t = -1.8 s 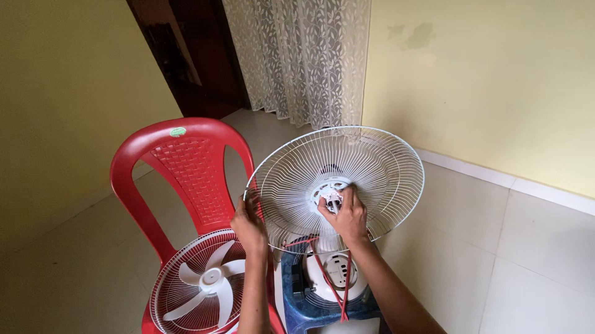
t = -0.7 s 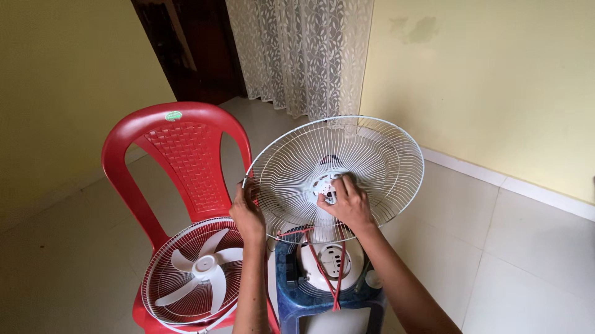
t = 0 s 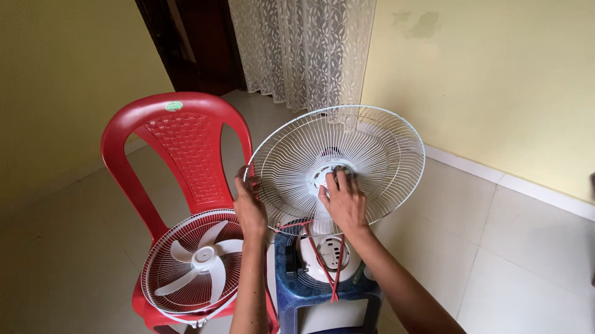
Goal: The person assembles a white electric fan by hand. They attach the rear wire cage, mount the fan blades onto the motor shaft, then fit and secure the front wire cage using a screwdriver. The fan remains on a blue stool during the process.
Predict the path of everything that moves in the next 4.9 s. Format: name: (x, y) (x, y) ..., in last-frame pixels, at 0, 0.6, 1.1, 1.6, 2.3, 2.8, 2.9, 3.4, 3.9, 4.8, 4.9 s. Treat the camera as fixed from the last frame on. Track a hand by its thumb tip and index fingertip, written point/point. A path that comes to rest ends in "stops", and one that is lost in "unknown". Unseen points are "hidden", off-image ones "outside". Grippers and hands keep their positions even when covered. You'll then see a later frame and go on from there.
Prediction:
white five-blade fan rotor: (205, 257) (205, 257) (205, 257) (205, 257) (205, 257) (205, 257) (205, 257) (209, 256) (159, 231) (387, 212) (391, 214)
left hand: (249, 203)/(243, 172) (247, 202)/(246, 184) (249, 207)/(246, 188) (255, 211)/(253, 211) (254, 209)/(253, 214) (255, 219)/(249, 213) (254, 230)/(239, 222) (234, 278)/(212, 278) (195, 262)/(195, 255) (293, 235)/(282, 208) (258, 202)/(232, 182)
right hand: (322, 186)/(331, 177) (324, 185)/(337, 175) (323, 183)/(336, 172) (409, 183)/(421, 178) (316, 189)/(328, 173) (329, 193)/(337, 178) (335, 205)/(342, 186) (342, 240)/(343, 231) (323, 241)/(325, 232) (367, 226)/(399, 193) (374, 226)/(413, 197)

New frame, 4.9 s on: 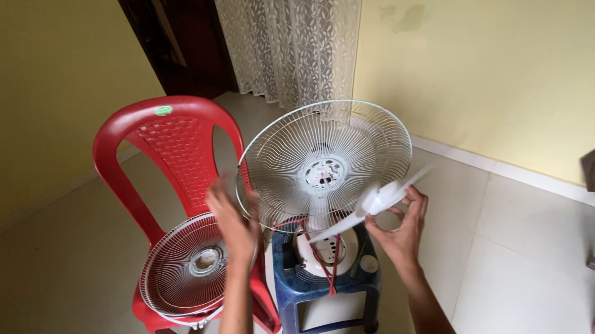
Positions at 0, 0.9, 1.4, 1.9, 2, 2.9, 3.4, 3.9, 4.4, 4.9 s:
white five-blade fan rotor: (377, 201) (359, 180) (351, 179) (328, 186) (321, 188) (323, 189) (324, 185) (323, 187) (322, 183) (320, 181)
left hand: (252, 198)/(225, 179) (273, 220)/(265, 190) (273, 218)/(263, 188) (247, 203)/(245, 183) (242, 192)/(236, 177) (314, 101)/(306, 114) (309, 102)/(305, 114) (310, 102)/(304, 116) (313, 100)/(305, 112) (318, 96)/(304, 114)
right hand: (366, 216)/(402, 186) (354, 204)/(373, 171) (352, 202)/(367, 167) (329, 205)/(336, 169) (322, 206)/(330, 171) (313, 205)/(321, 174) (317, 186)/(340, 178) (311, 198)/(334, 175) (320, 201)/(315, 181) (314, 193)/(340, 170)

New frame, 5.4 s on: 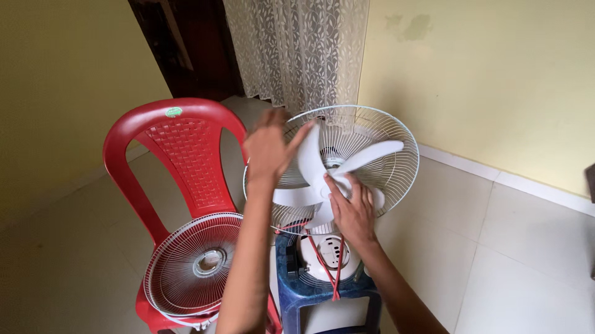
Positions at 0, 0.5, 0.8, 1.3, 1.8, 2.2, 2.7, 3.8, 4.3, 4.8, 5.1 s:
small white blade cap nut: (368, 264) (368, 264) (368, 264) (368, 264) (368, 264) (368, 264) (367, 263) (350, 199) (334, 191) stops
left hand: (311, 126)/(284, 116) (293, 179)/(239, 150) (303, 177)/(249, 150) (301, 179)/(270, 163) (302, 177)/(272, 163) (302, 176)/(274, 158) (301, 177)/(271, 161) stops
right hand: (329, 197)/(326, 176) (335, 197)/(337, 175) (335, 196)/(341, 173) (335, 196)/(342, 174) (339, 195)/(344, 172) (352, 202)/(363, 181) (367, 269)/(369, 258) (353, 209)/(356, 194) (337, 204)/(340, 189) (331, 205)/(334, 192) (335, 205)/(342, 190)

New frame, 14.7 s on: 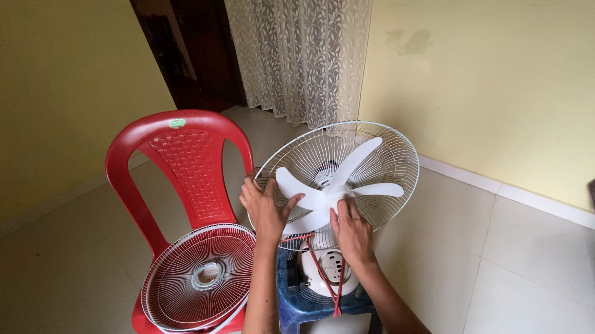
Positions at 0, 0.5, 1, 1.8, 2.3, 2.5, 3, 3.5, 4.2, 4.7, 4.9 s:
right hand: (333, 210)/(342, 209) (336, 210)/(351, 204) (335, 208)/(342, 208) (333, 212)/(341, 210) (333, 217)/(340, 212) (333, 220)/(339, 214) (341, 217)/(338, 213) (345, 219)/(340, 215) (368, 206)/(380, 190) (421, 166)/(426, 159) (343, 212)/(358, 198)

